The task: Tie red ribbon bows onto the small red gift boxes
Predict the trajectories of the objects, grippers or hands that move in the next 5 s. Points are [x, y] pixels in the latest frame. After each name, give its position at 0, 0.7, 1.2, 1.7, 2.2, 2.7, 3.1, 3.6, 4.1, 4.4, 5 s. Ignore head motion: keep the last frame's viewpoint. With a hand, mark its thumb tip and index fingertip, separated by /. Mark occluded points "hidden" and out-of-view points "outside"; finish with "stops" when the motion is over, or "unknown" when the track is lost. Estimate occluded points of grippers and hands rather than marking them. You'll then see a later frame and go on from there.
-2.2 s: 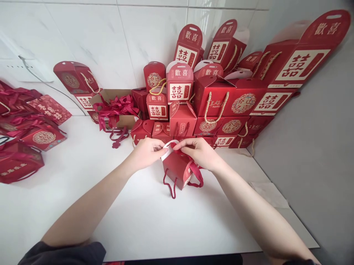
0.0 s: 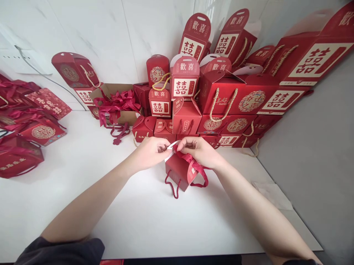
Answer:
red satin ribbon: [195, 164] [192, 162] [197, 165] [200, 167] [186, 156] [177, 153] [180, 151] [184, 146] [183, 144] [184, 143] [205, 117]
left hand: [173, 151]/[171, 156] [173, 139]/[171, 144] unknown
right hand: [179, 150]/[179, 151] [178, 148]/[176, 149] [209, 150]/[209, 160] [203, 176]/[200, 179] [221, 164]/[223, 177] [231, 156]/[236, 166] [249, 127]/[253, 128] [193, 115]/[190, 123] [195, 112]/[191, 127] [194, 115]/[196, 128] [225, 86]/[225, 106]

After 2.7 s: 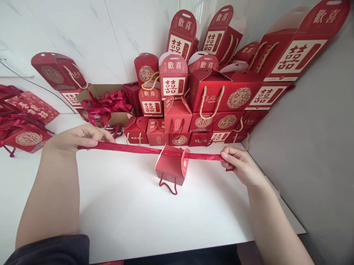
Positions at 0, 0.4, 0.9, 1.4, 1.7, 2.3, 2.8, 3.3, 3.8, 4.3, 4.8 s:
small red gift box with red cord handles: [171, 166] [171, 166] [171, 166] [171, 166] [171, 166] [169, 167] [175, 166] [179, 169] stops
red satin ribbon: [169, 153] [169, 152] [172, 147] [172, 145] [172, 144] [189, 118] [189, 120] [182, 121] [184, 124] [188, 145] [182, 152]
left hand: [101, 142]/[87, 144] [75, 112]/[82, 128] [175, 118]/[168, 117] [177, 120]/[169, 126] [170, 121]/[167, 115] [174, 169]/[190, 145] [173, 170]/[183, 155] [178, 166]/[185, 158] [182, 167]/[187, 164] [183, 167]/[185, 166] [184, 166]/[183, 166]
right hand: [221, 153]/[227, 162] [236, 124]/[240, 125] [179, 116]/[178, 123] [181, 113]/[179, 127] [180, 116]/[183, 128] [205, 87]/[207, 106] [206, 82]/[209, 100] [189, 85]/[192, 100] [191, 83]/[197, 103] [198, 147]/[197, 152] [185, 160]/[181, 159]

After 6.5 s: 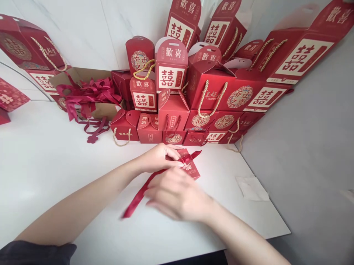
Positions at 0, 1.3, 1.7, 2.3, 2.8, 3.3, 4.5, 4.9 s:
small red gift box with red cord handles: [184, 166] [179, 173] [180, 172] [181, 172] [182, 172] [183, 171] stops
red satin ribbon: [149, 184] [188, 173] [190, 172] [191, 171] [191, 172] [190, 169] [196, 159] [195, 162]
left hand: [184, 167]/[182, 170] [180, 164]/[181, 166] [180, 162]/[185, 162] [177, 163]/[186, 162] [178, 162]/[185, 164] [181, 163]/[187, 164] [178, 163]/[186, 165] [180, 165]/[187, 167]
right hand: [155, 194]/[154, 193] [190, 157]/[184, 152] [187, 161]/[181, 161] [191, 161]/[188, 159] [192, 163]/[186, 157] [193, 159]/[189, 156] [216, 160]/[213, 149] [203, 146]/[197, 154]

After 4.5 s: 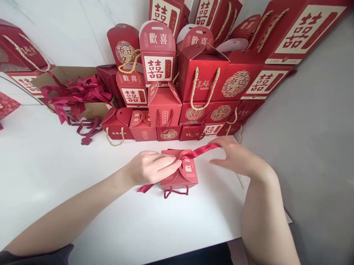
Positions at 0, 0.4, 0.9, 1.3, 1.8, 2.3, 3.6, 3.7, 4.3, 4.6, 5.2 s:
red satin ribbon: [191, 155] [189, 158] [182, 161] [179, 161] [178, 163] [177, 161] [177, 165] [174, 163] [173, 162] [175, 162] [172, 161]
left hand: [171, 161]/[179, 163] [173, 163]/[180, 165] [175, 164]/[179, 154] [168, 163]/[164, 157] [164, 168]/[156, 171] [159, 164]/[153, 166] [177, 166]/[180, 158] [177, 167]/[181, 159] [178, 162]/[175, 164] [177, 162]/[170, 157] [177, 160]/[170, 158]
right hand: [212, 154]/[209, 143] [196, 142]/[192, 149] [194, 158]/[192, 150] [199, 158]/[196, 151] [193, 158]/[203, 166] [196, 160]/[204, 166] [194, 166]/[187, 167] [187, 162]/[177, 163] [180, 155]/[179, 157] [181, 151]/[182, 155] [176, 160]/[177, 157]

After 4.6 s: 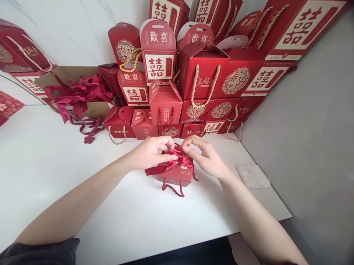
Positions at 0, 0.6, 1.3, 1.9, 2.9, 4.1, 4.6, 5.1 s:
red satin ribbon: [177, 158] [174, 158] [174, 158] [173, 159] [178, 155] [181, 156] [181, 152] [180, 158]
left hand: [179, 158]/[172, 154] [178, 156]/[172, 155] [178, 152]/[172, 155] [178, 152]/[171, 155] [173, 155]/[175, 159] [167, 156]/[162, 160] [166, 156]/[175, 153] [158, 155]/[173, 162]
right hand: [183, 148]/[183, 152] [177, 157]/[178, 154] [183, 155]/[182, 158] [180, 159]/[178, 160] [182, 155]/[179, 154] [192, 152]/[195, 156] [192, 152]/[189, 151] [187, 153]/[190, 157]

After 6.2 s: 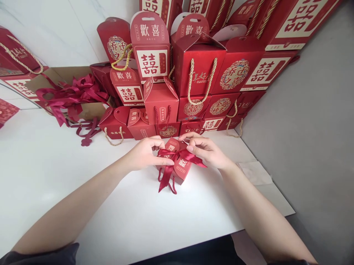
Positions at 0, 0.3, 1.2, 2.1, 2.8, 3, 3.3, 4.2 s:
left hand: [174, 163]/[161, 156] [173, 163]/[160, 157] [171, 150]/[154, 156] [175, 157]/[158, 156] [175, 166]/[162, 158] [175, 167]/[168, 158] [174, 168]/[171, 157] [179, 164]/[170, 159]
right hand: [188, 147]/[195, 157] [191, 144]/[193, 151] [191, 155]/[203, 161] [200, 174]/[208, 176] [188, 152]/[194, 162] [187, 151]/[194, 162] [188, 153]/[196, 163] [185, 142]/[188, 145]

